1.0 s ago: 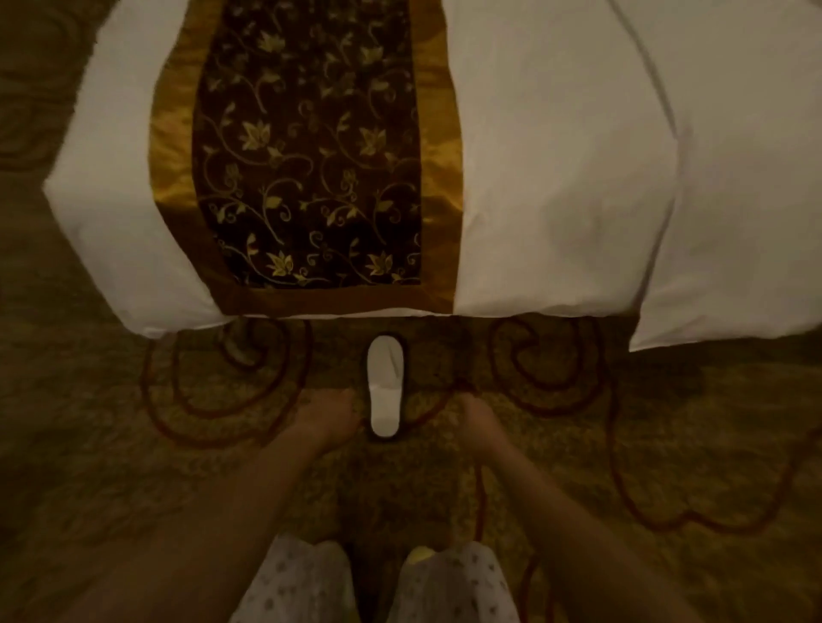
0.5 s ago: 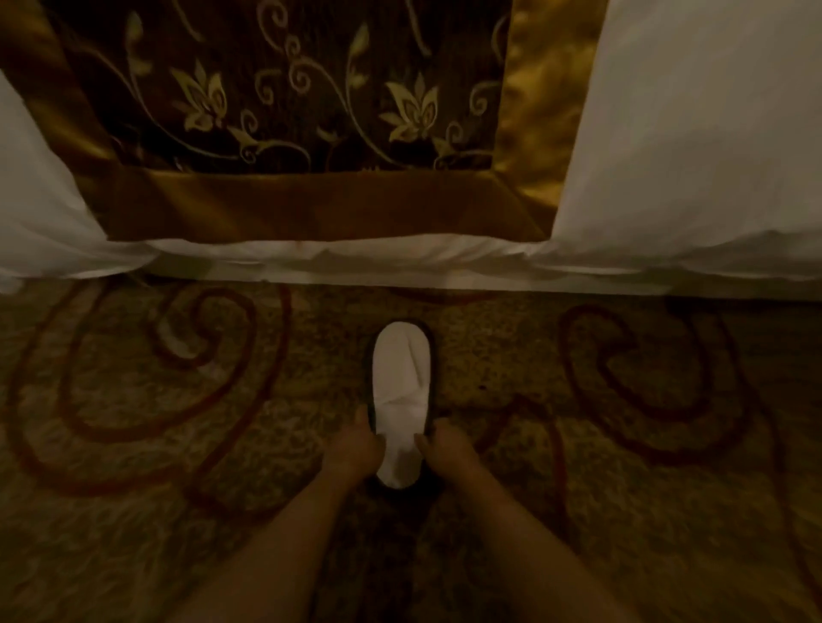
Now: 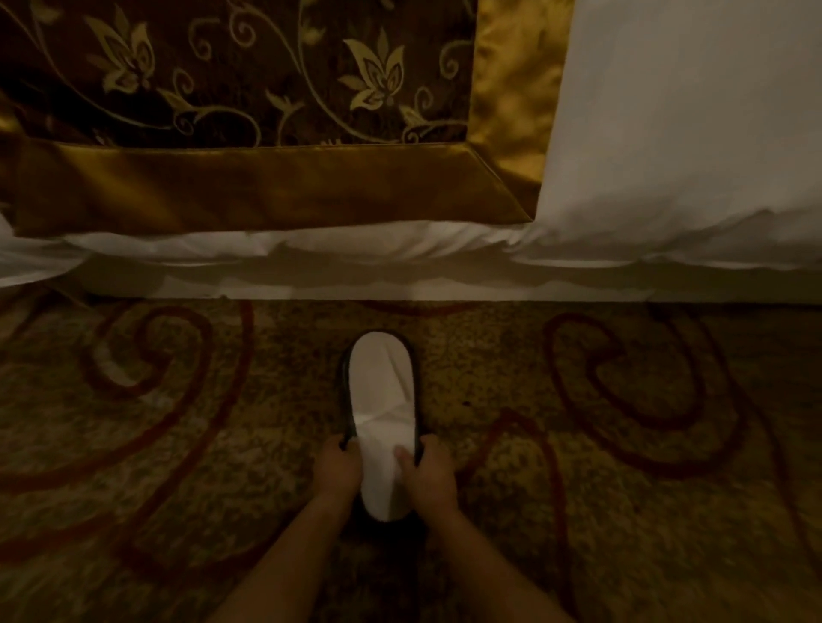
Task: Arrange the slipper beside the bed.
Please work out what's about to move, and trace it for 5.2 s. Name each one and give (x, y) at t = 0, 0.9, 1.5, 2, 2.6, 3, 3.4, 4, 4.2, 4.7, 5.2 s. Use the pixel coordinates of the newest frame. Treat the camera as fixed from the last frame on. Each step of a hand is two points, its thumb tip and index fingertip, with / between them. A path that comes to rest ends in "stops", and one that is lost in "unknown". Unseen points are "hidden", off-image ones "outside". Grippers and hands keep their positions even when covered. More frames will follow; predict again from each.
white slipper with dark trim: (384, 424) (477, 401) (477, 401) (477, 401) (477, 401) (477, 397) (432, 392) (440, 378) (465, 402) (478, 430) (480, 424)
white slipper with dark trim: hidden (376, 420) (338, 421) (362, 428) (364, 430) (365, 430) (370, 438) (370, 438) (370, 438) (370, 438) (371, 424)
left hand: (353, 440)/(348, 438) (349, 422)/(341, 418) (319, 389)/(343, 408) (343, 426)/(331, 407) (347, 437)/(330, 409) (347, 398)/(347, 384) (401, 358)/(381, 329) (398, 409)/(388, 389) (449, 467)/(437, 434) (482, 462)/(462, 427) (396, 459)/(353, 414)
right hand: (400, 442)/(418, 436) (404, 411)/(418, 397) (411, 402)/(401, 396) (390, 421)/(398, 406) (407, 413)/(429, 400) (454, 426)/(510, 406) (466, 453)/(483, 375) (465, 383)/(484, 386) (489, 415)/(497, 398) (490, 429)/(523, 412) (445, 453)/(495, 408)

